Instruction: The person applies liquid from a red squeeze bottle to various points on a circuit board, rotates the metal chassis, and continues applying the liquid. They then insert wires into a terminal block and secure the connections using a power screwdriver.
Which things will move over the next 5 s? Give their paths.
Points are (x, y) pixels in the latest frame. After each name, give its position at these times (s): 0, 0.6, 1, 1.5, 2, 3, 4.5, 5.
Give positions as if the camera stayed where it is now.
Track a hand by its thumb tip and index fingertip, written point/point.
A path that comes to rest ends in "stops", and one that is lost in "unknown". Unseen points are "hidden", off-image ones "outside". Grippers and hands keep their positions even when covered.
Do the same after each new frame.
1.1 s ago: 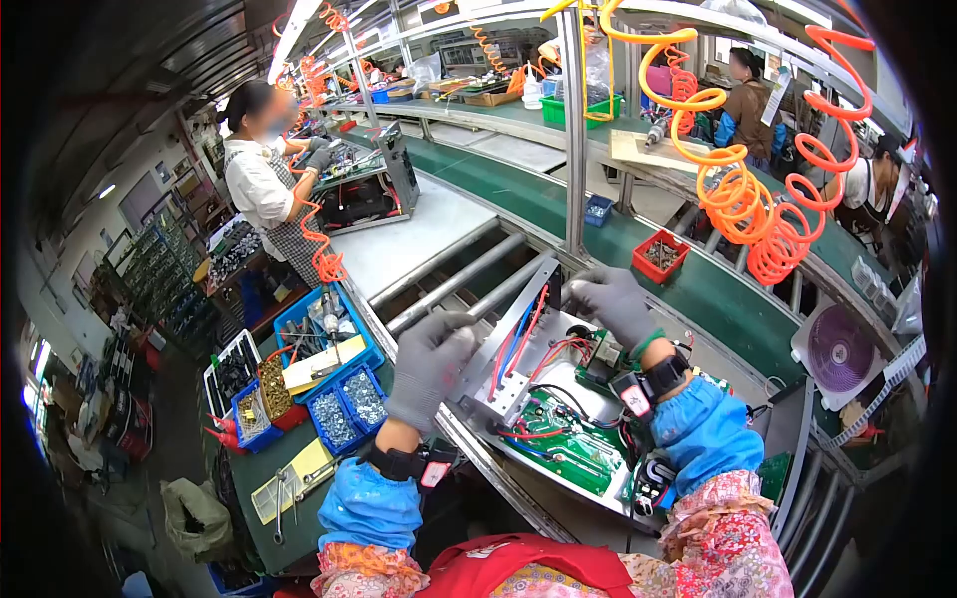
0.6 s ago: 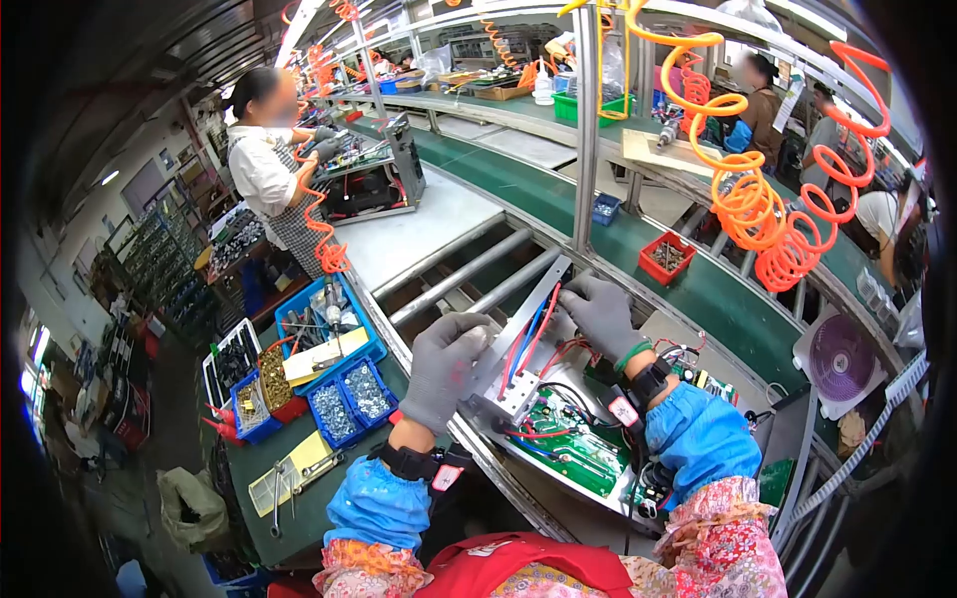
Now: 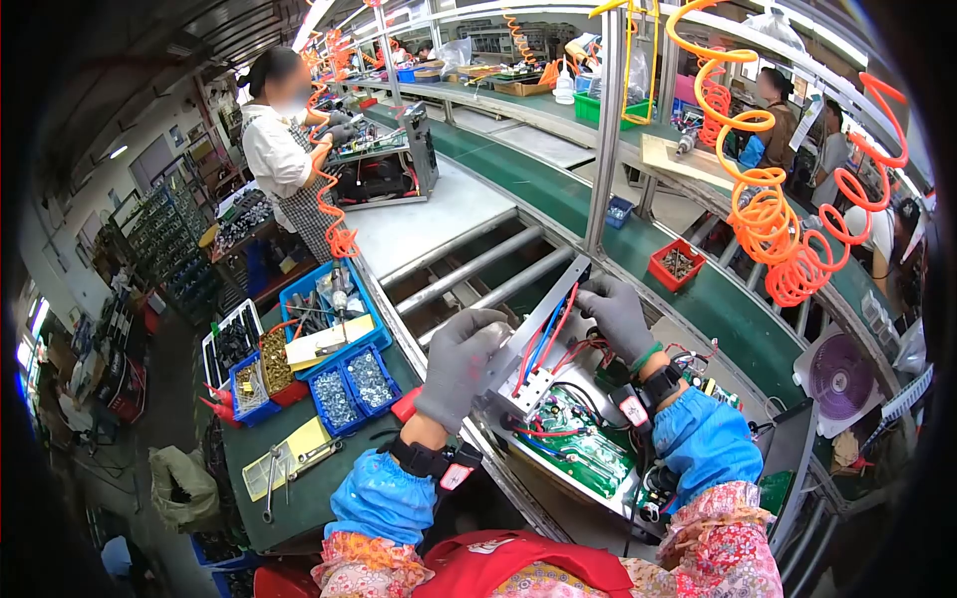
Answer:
metal chassis with circuit boards: (595, 411) (595, 410) (580, 414) (577, 416) (593, 404) (574, 301) (598, 386) (601, 383)
silver pneumatic screwdriver: hidden hidden hidden hidden hidden (754, 190) (618, 291) (606, 290)
left hand: (500, 328)/(508, 320) (489, 341)/(497, 333) (463, 381)/(470, 380) (340, 415)/(332, 410) (425, 359)/(434, 349) (482, 316)/(478, 298) (542, 295)/(512, 263) (547, 275)/(519, 269)
right hand: (581, 290)/(577, 294) (583, 290)/(582, 295) (579, 290)/(574, 287) (581, 284)/(574, 290) (575, 287)/(575, 296) (750, 207)/(757, 213) (636, 334)/(630, 269) (624, 332)/(618, 267)

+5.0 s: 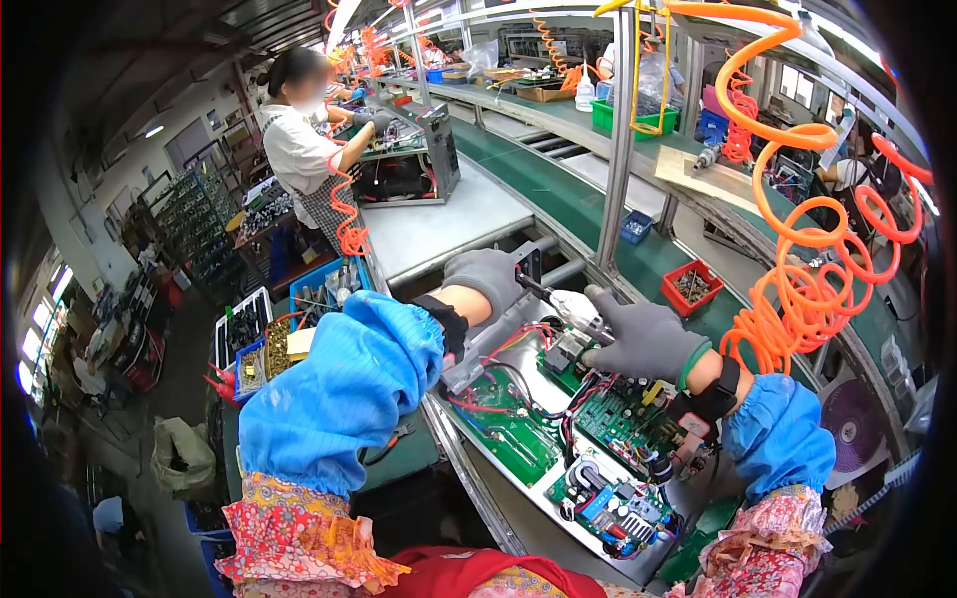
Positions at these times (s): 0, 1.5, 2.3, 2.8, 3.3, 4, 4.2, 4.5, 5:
metal chassis with circuit boards: (568, 411) (571, 416) (575, 418) (582, 418) (570, 418) (529, 368) (503, 364) (533, 403) (516, 419)
silver pneumatic screwdriver: (579, 314) (571, 321) (572, 329) (567, 331) (588, 329) hidden hidden hidden (668, 208)
left hand: (521, 292)/(495, 283) (508, 298)/(485, 279) (497, 304)/(486, 282) (499, 304)/(492, 281) (512, 325)/(486, 303) (470, 371)/(457, 312) (469, 365)/(454, 309) (405, 371)/(395, 363) (406, 375)/(399, 378)
right hand: (591, 361)/(597, 290) (588, 366)/(587, 293) (595, 377)/(591, 305) (592, 381)/(587, 309) (609, 381)/(611, 309) (759, 179)/(764, 174) (696, 178)/(700, 168) (551, 279)/(548, 264) (581, 405)/(587, 389)

